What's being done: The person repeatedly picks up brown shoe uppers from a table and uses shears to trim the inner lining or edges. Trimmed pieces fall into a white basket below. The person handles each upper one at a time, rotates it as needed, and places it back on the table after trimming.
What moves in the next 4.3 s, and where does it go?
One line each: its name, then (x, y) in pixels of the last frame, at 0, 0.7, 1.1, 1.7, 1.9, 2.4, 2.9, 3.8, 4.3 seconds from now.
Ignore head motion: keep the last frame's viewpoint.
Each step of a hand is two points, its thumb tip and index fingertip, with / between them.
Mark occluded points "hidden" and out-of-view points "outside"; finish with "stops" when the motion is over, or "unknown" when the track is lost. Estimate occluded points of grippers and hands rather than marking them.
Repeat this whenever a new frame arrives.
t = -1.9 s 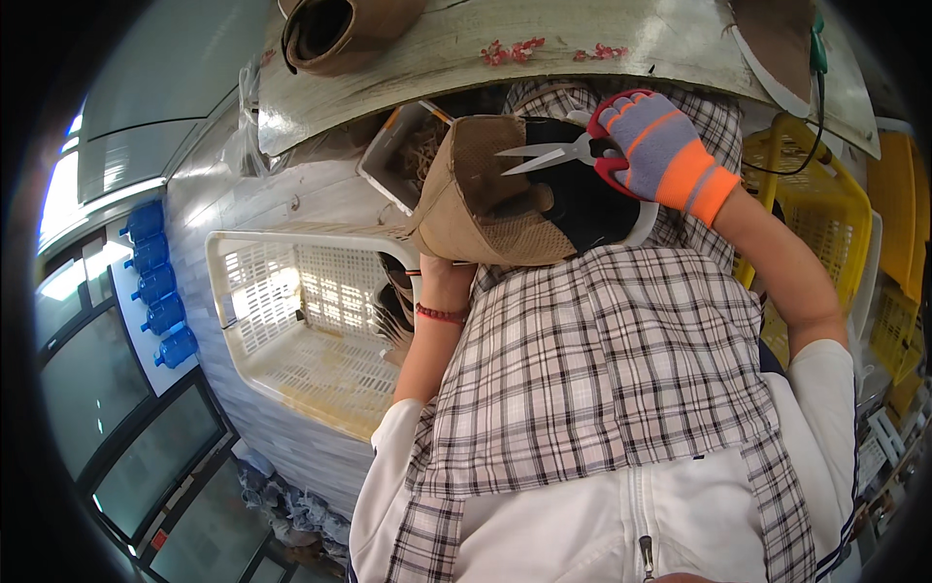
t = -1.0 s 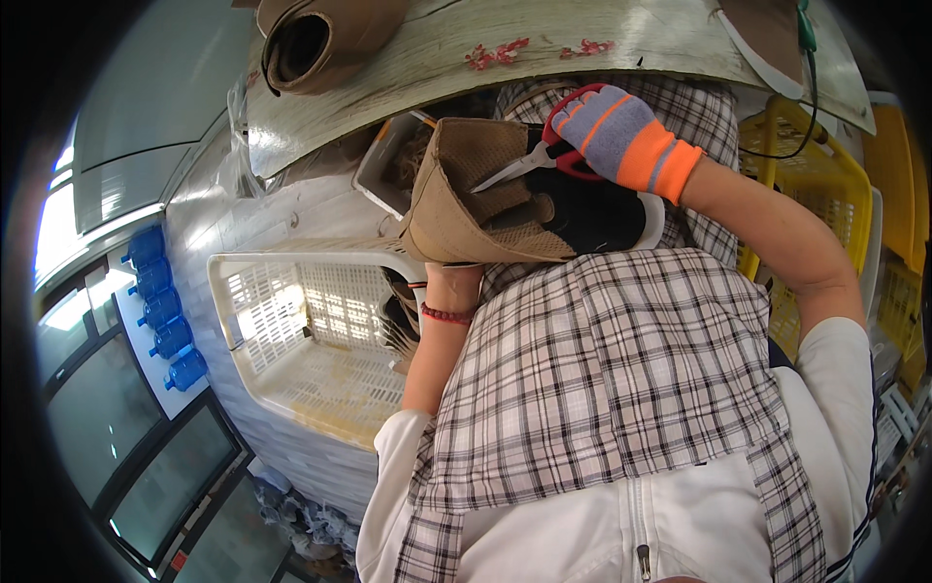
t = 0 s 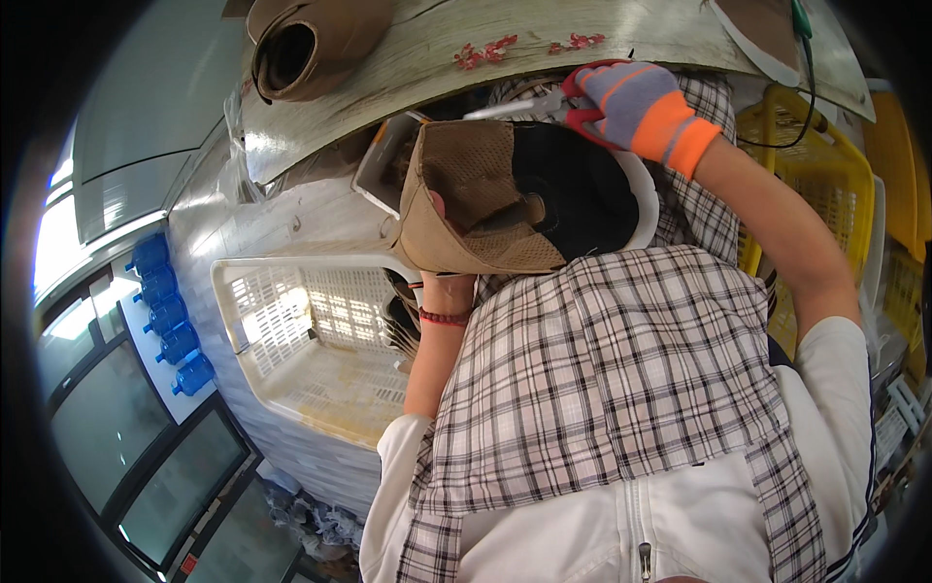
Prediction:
red-handled shears: (555, 103) (529, 148) (524, 149) (604, 155) (597, 154) (573, 182) (590, 143) (528, 203) (536, 192)
brown shoe upper: (513, 200) (511, 197) (511, 197) (511, 194) (513, 194) (499, 180) (507, 188) (495, 196) (498, 193)
left hand: (429, 194)/(434, 171) (432, 189)/(436, 164) (427, 186)/(438, 160) (430, 192)/(433, 169) (421, 192)/(437, 169) (431, 210)/(436, 189) (454, 229)/(450, 196) (438, 232)/(453, 227) (440, 231)/(453, 224)
right hand: (593, 113)/(580, 86) (583, 134)/(554, 108) (572, 137)/(547, 110) (638, 156)/(631, 126) (634, 153)/(623, 126) (600, 195)/(601, 158) (625, 140)/(614, 110) (560, 202)/(554, 179) (581, 187)/(562, 163)

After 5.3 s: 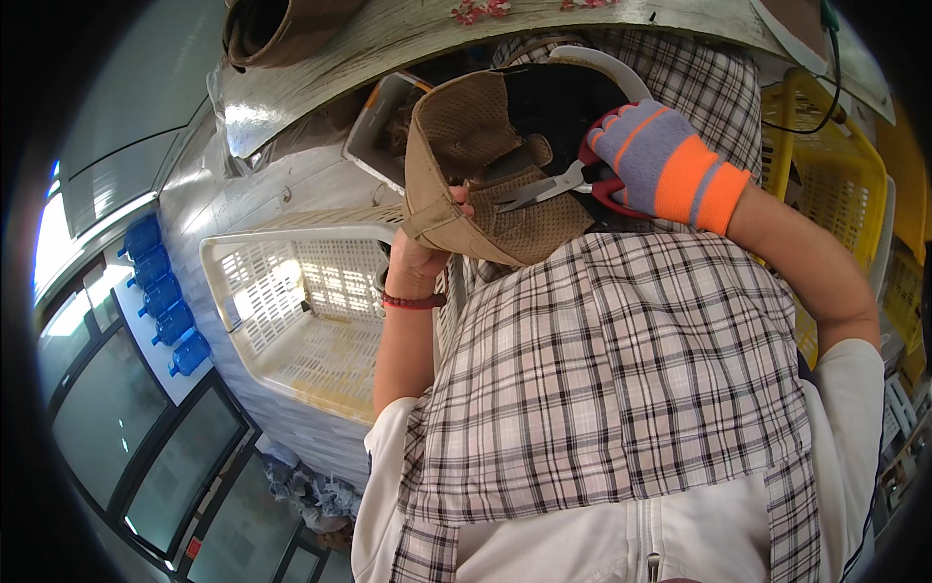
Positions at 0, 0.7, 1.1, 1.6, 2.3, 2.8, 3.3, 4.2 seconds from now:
red-handled shears: (574, 178) (575, 179) (567, 161) (542, 171) (558, 143) (532, 141) (554, 159) (626, 136)
brown shoe upper: (504, 160) (504, 161) (503, 163) (501, 164) (506, 163) (503, 162) (504, 155) outside
left hand: (441, 199)/(456, 189) (440, 200)/(455, 191) (436, 198)/(451, 188) (460, 210)/(459, 192) (440, 159)/(434, 136) (437, 154)/(430, 129) (445, 150)/(433, 125) (200, 40)/outside
right hand: (624, 179)/(608, 146) (622, 180)/(605, 152) (590, 199)/(602, 136) (573, 215)/(586, 148) (606, 157)/(625, 168) (531, 160)/(599, 155) (563, 199)/(610, 155) (627, 172)/(635, 157)

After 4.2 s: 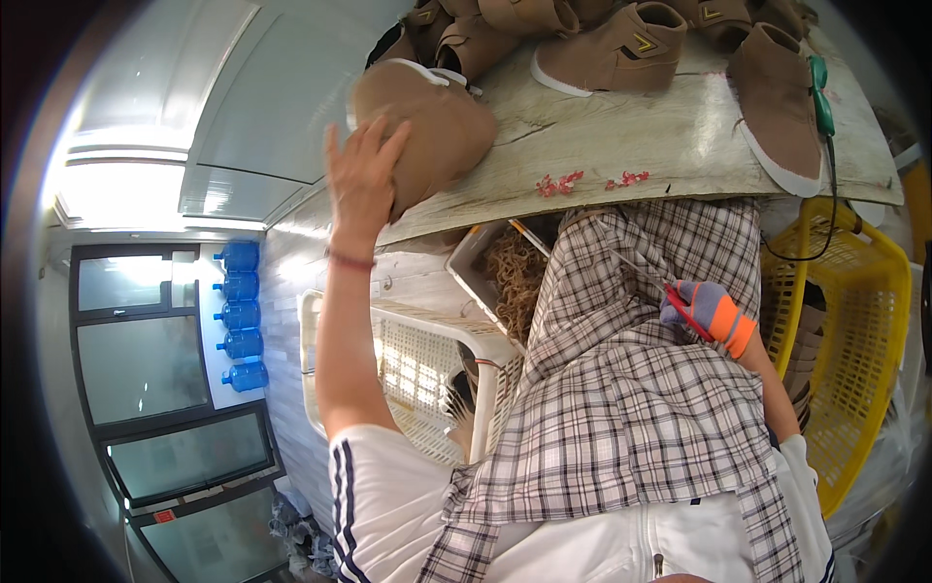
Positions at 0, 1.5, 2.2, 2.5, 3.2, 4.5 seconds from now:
red-handled shears: (663, 287) (714, 265) (632, 280) (631, 282) (643, 273) (602, 247)
brown shoe upper: (422, 131) (438, 161) stops
brown shoe upper: (617, 54) (538, 102) (568, 297) (566, 294) (575, 292) (575, 284)
left hand: (382, 155)/(408, 124) (460, 148)/(470, 109) (462, 300)/(461, 271) (528, 277)/(524, 279) (525, 273)/(524, 254) (526, 264)/(531, 244)
right hand: (658, 316)/(670, 305) (706, 289)/(689, 280) (648, 291)/(648, 267) (645, 293)/(647, 272) (657, 283)/(661, 258) (635, 253)/(622, 222)

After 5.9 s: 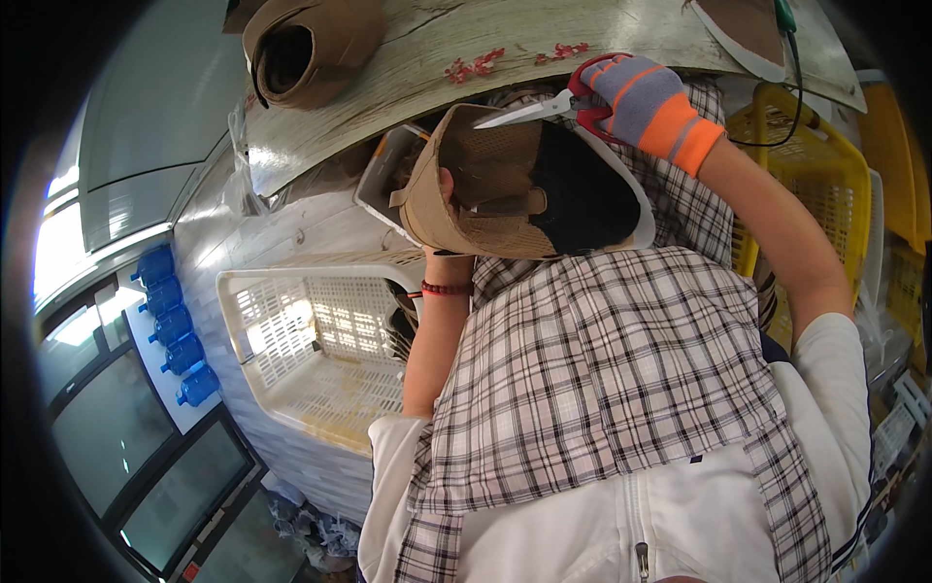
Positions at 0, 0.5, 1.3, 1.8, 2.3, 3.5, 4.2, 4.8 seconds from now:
red-handled shears: (564, 103) (534, 193) (530, 193) (552, 216) (557, 220) (553, 204) (539, 217) (544, 198)
brown shoe upper: (513, 187) (497, 204) (493, 203) (497, 209) (499, 210) (497, 208) (498, 210) (493, 217)
left hand: (435, 167)/(449, 147) (452, 238)/(452, 228) (453, 240)/(453, 228) (448, 249)/(452, 230) (456, 247)/(455, 231) (453, 246)/(457, 226) (454, 242)/(452, 223) (467, 263)/(459, 251)
right hand: (599, 116)/(588, 83) (564, 199)/(560, 171) (572, 193)/(566, 167) (593, 215)/(576, 191) (592, 215)/(579, 192) (576, 226)/(582, 181) (570, 231)/(581, 206) (589, 202)/(589, 170)

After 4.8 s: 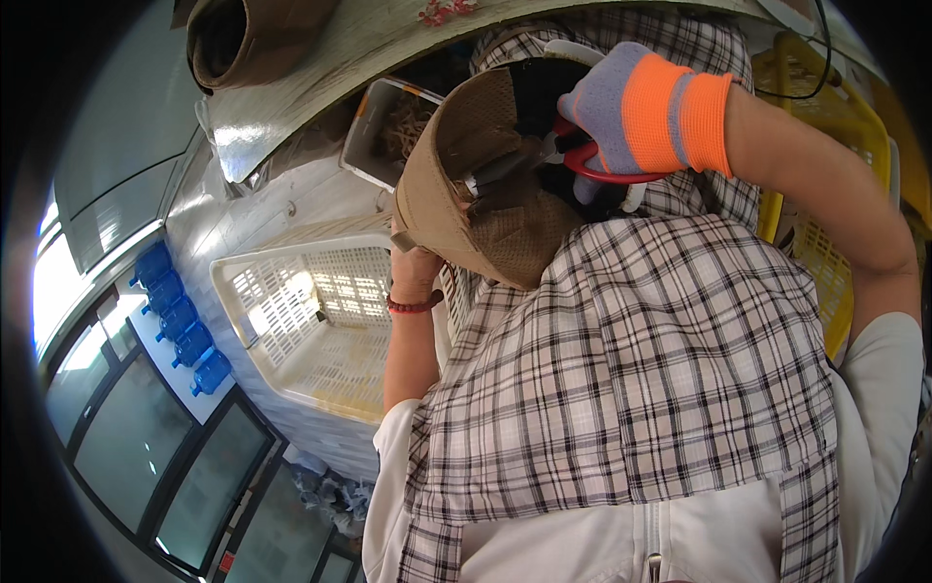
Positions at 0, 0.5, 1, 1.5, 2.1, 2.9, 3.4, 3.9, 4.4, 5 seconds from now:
red-handled shears: (552, 150) (539, 163) (541, 142) (555, 136) (575, 143) (533, 137) (532, 140) (604, 121) (601, 124) hidden
brown shoe upper: (492, 172) (487, 188) (493, 180) (491, 177) (504, 158) (510, 166) (511, 166) (479, 188) (190, 37) (227, 28)
left hand: (467, 225)/(457, 213) (445, 223)/(444, 209) (445, 216)/(441, 191) (455, 229)/(444, 205) (445, 194)/(432, 176) (441, 163)/(432, 145) (416, 171)/(422, 152) (424, 216)/(401, 185) (141, 109)/(155, 49) (184, 35)/outside
right hand: (606, 154)/(603, 117) (571, 179)/(606, 113) (574, 189)/(616, 120) (591, 184)/(623, 129) (610, 157)/(636, 164) (530, 150)/(619, 161) (530, 167)/(610, 155) (605, 154)/(620, 148) (604, 127)/(604, 146) unknown

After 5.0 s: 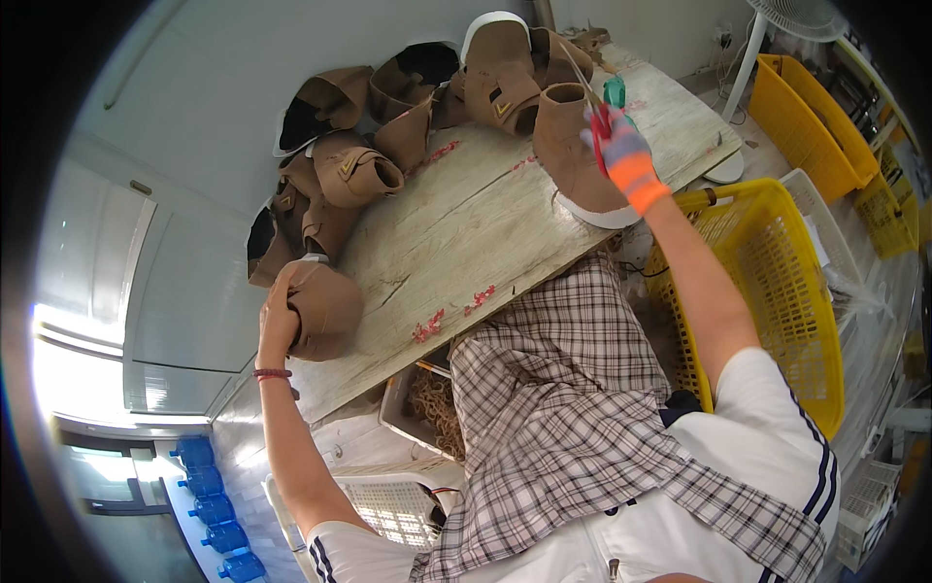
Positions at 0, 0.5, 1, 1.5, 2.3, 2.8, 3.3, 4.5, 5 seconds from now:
red-handled shears: (594, 105) (471, 150) (426, 436) (530, 320) (495, 357) stops
brown shoe upper: (578, 157) (512, 188) (459, 299) (492, 391) (493, 390) (495, 393) stops
left hand: (293, 301)/(296, 273) (381, 306)/(382, 285) (426, 375)/(432, 363) (431, 412)/(432, 396) (433, 398)/(434, 377) (443, 395)/(443, 374) (438, 394)/(437, 375) (441, 393)/(447, 380) (444, 399)/(446, 386)
right hand: (580, 132)/(593, 118) (488, 179)/(484, 148) (444, 410)/(432, 406) (533, 357)/(536, 317) (525, 343)/(503, 327) (518, 346)/(508, 336) (527, 347)/(505, 331) (519, 342)/(495, 330) (514, 344)/(503, 334)

